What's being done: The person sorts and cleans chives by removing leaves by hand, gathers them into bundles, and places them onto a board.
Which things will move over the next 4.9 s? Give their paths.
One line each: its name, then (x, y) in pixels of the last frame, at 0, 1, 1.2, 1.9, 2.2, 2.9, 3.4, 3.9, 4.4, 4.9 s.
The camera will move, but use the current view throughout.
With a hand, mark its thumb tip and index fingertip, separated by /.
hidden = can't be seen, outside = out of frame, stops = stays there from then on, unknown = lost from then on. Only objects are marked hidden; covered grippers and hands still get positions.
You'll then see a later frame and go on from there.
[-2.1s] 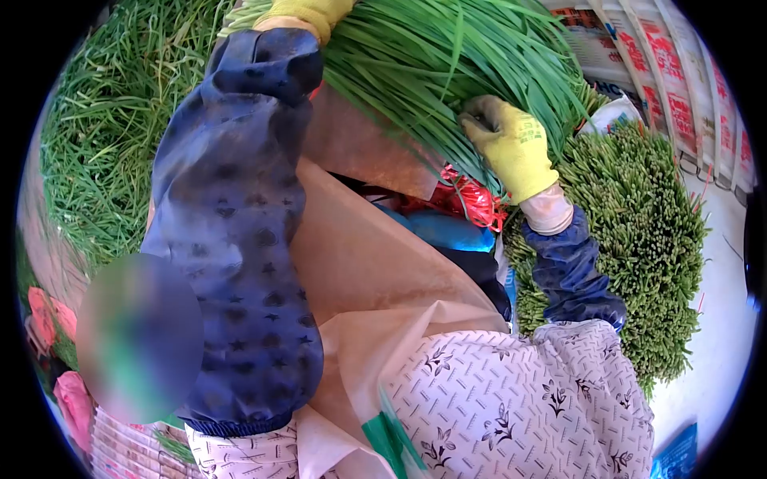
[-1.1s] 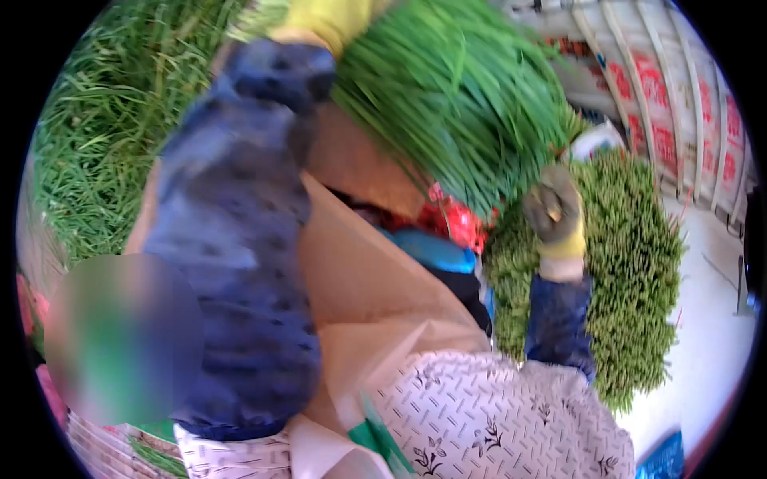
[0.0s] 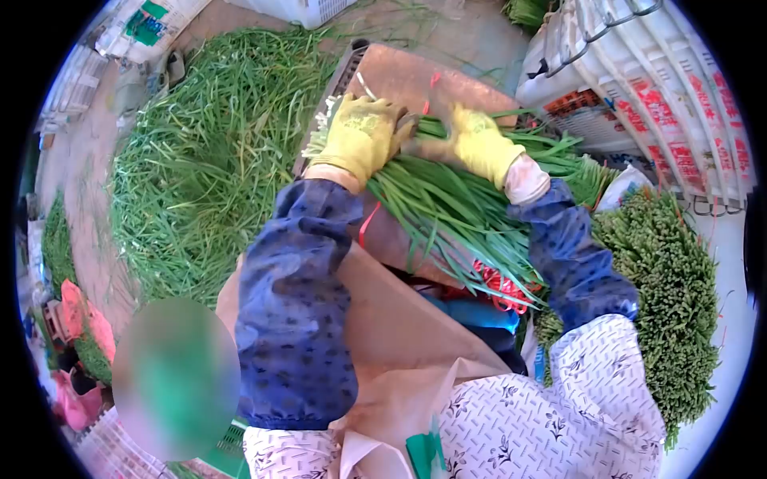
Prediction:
bunch of green chives: hidden hidden hidden hidden (298, 383) (298, 384) (282, 430) outside (138, 477) (177, 415)
left hand: (408, 125)/(398, 119) (411, 140)/(418, 111) (364, 224)/(351, 172) (336, 402)/(333, 410) (335, 390)/(339, 396) (329, 387)/(335, 387) (307, 438)/(308, 428) outside/(295, 473) (210, 477)/(192, 465) (207, 446)/(172, 449)
right hand: (411, 158)/(442, 86) (432, 156)/(428, 107) (435, 141)/(433, 96) (455, 74)/(448, 31) (448, 90)/(439, 58) (324, 248)/(283, 219) (297, 303)/(260, 276) (260, 411)/(224, 419) outside outside

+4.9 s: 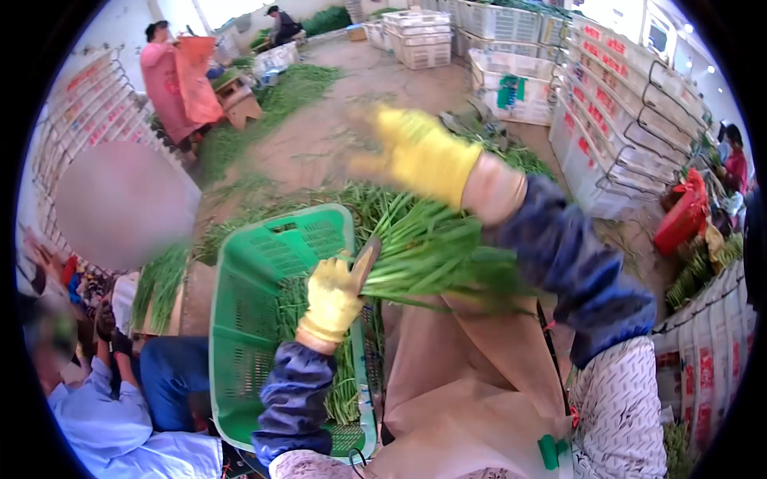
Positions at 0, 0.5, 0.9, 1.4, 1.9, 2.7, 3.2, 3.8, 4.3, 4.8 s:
bunch of green chives: (434, 249) (452, 281) (458, 250) (458, 231) (448, 228) (487, 280) (447, 335) (454, 358) (436, 361) (467, 252)
left hand: (363, 285)/(371, 245) (353, 236)/(377, 208) (408, 196)/(437, 173) (435, 232)/(428, 192) (471, 222)/(504, 230) (479, 356)/(477, 351) (430, 414)/(423, 404) (428, 432)/(410, 424) (382, 401)/(378, 384) (399, 282)/(403, 230)
right hand: (348, 200)/(342, 146) (507, 287)/(475, 296) (494, 347)/(465, 329) (493, 265)/(494, 260) (484, 259)/(484, 252) (521, 231)/(490, 234) (491, 203)/(478, 205) (446, 269)/(446, 257) (453, 339)/(430, 322) (531, 277)/(509, 272)

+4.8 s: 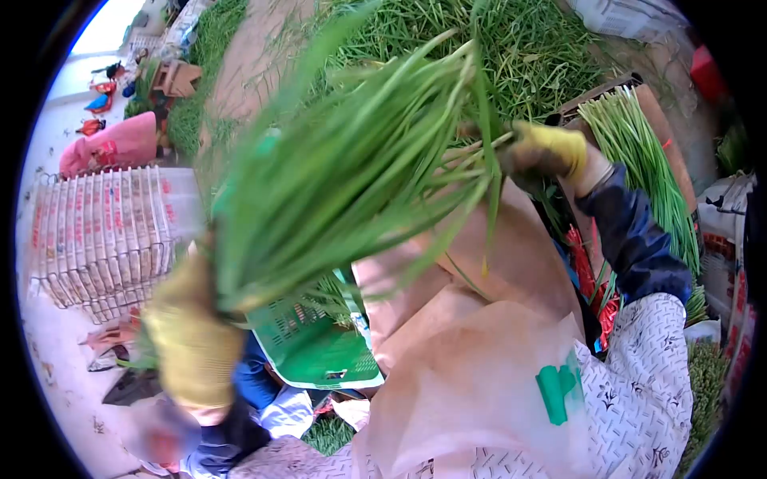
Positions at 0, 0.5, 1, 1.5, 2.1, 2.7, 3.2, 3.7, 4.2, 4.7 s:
bunch of green chives: (342, 180) (390, 277) (399, 282) (409, 279) (372, 264) (365, 273) (373, 261) (359, 267) (363, 273) (366, 270)
left hand: (238, 295)/(211, 240) (343, 367)/(321, 325) (345, 366)/(332, 329) (355, 362)/(337, 326) (358, 353)/(344, 334) (348, 361)/(335, 337) (366, 368)/(363, 346) (359, 373)/(357, 344) (361, 376)/(363, 347) (362, 374)/(366, 345)
right hand: (491, 163)/(464, 151) (494, 169)/(486, 166) (493, 67)/(496, 47) (416, 93)/(415, 75) (510, 154)/(454, 185) (421, 266)/(421, 268) (446, 33)/(407, 39) (375, 194)/(383, 165) (383, 102)/(381, 60) (364, 60)/(366, 62)

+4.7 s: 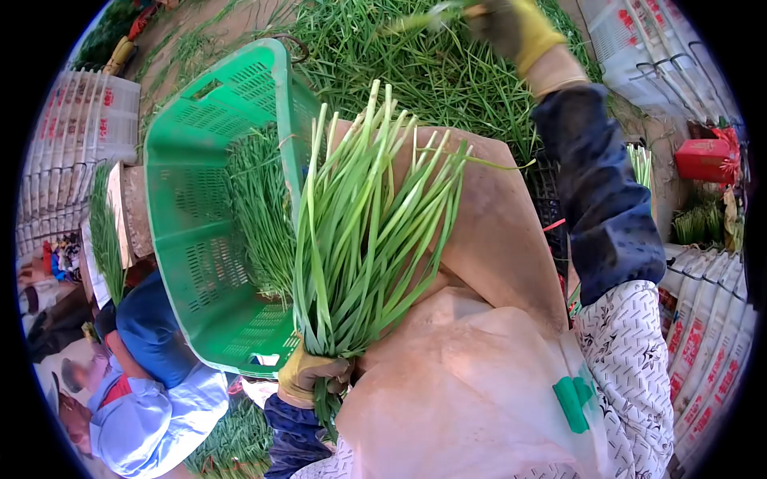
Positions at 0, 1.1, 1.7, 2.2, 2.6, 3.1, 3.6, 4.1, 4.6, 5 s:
left hand: (343, 367)/(344, 328) (341, 364)/(353, 341) (358, 360)/(360, 336) (353, 363)/(352, 321) (341, 361)/(353, 326) (345, 358)/(357, 328) (350, 358)/(354, 328) (350, 358)/(354, 323) stops
right hand: (465, 9)/(460, 12) (463, 143)/(461, 131) (371, 183)/(381, 135) (399, 134)/(392, 116) (534, 39)/(542, 40) (492, 150)/(502, 145) (454, 124)/(461, 131) (458, 142)/(455, 135) (519, 100)/(521, 81) (499, 112)/(498, 97)

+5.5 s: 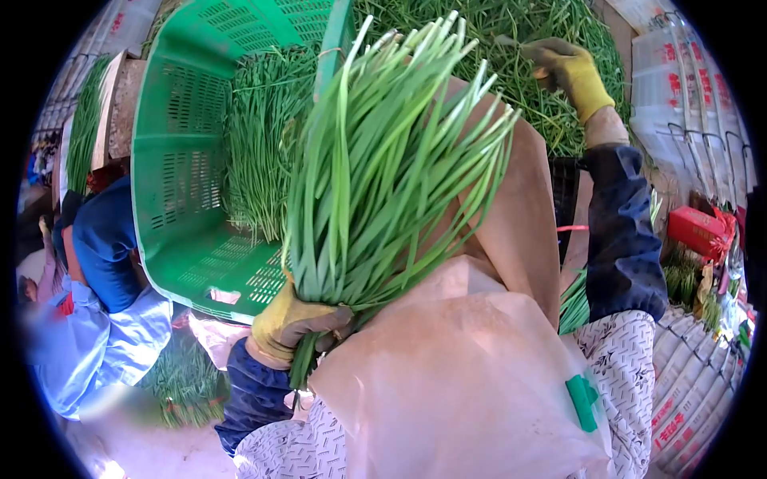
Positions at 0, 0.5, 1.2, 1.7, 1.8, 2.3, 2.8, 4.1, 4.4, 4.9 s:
bunch of green chives: (381, 174) outside (476, 175) (444, 183) (441, 182) (439, 188) (422, 194) (410, 186) (398, 195) (408, 199)
left hand: (345, 316)/(340, 267) (433, 150)/(396, 96) (400, 263)/(402, 213) (382, 266)/(384, 226) (383, 271)/(380, 230) (379, 278)/(390, 218) (376, 279)/(389, 232) (313, 278)/(314, 262) (298, 279)/(303, 262) (300, 265)/(308, 233)
right hand: (536, 55)/(529, 52) (631, 103)/(642, 83) (562, 158)/(564, 140) (512, 144)/(512, 113) (522, 141)/(521, 116) (526, 149)/(518, 124) (459, 204)/(439, 163) (600, 76)/(606, 66) (525, 124)/(512, 108) (510, 173)/(502, 149)

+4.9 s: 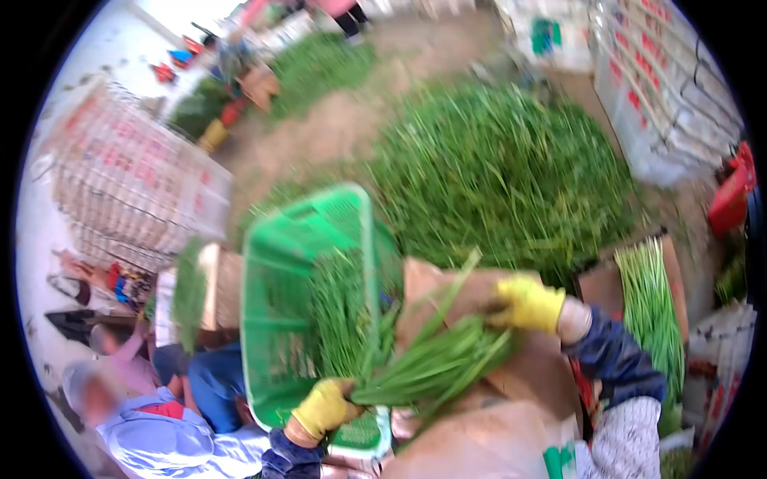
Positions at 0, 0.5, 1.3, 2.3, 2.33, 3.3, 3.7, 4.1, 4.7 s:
bunch of green chives: (431, 359) (416, 272) (460, 346) (451, 350) (447, 353) (511, 221) (565, 232) (405, 340) (413, 345)
left hand: (365, 405)/(370, 387) (334, 316)/(358, 264) (381, 394)/(410, 375) (364, 380)/(384, 369) (361, 378)/(380, 366) (491, 322)/(497, 272) (370, 270)/(406, 238) (333, 342)/(355, 290) (345, 316)/(377, 269)
right hand: (489, 323)/(484, 307) (566, 216)/(565, 210) (530, 249)/(529, 220) (568, 217)/(565, 209) (574, 221)/(574, 211) (528, 206)/(490, 211) (555, 261)/(537, 237) (447, 377)/(444, 311) (420, 328)/(413, 308)

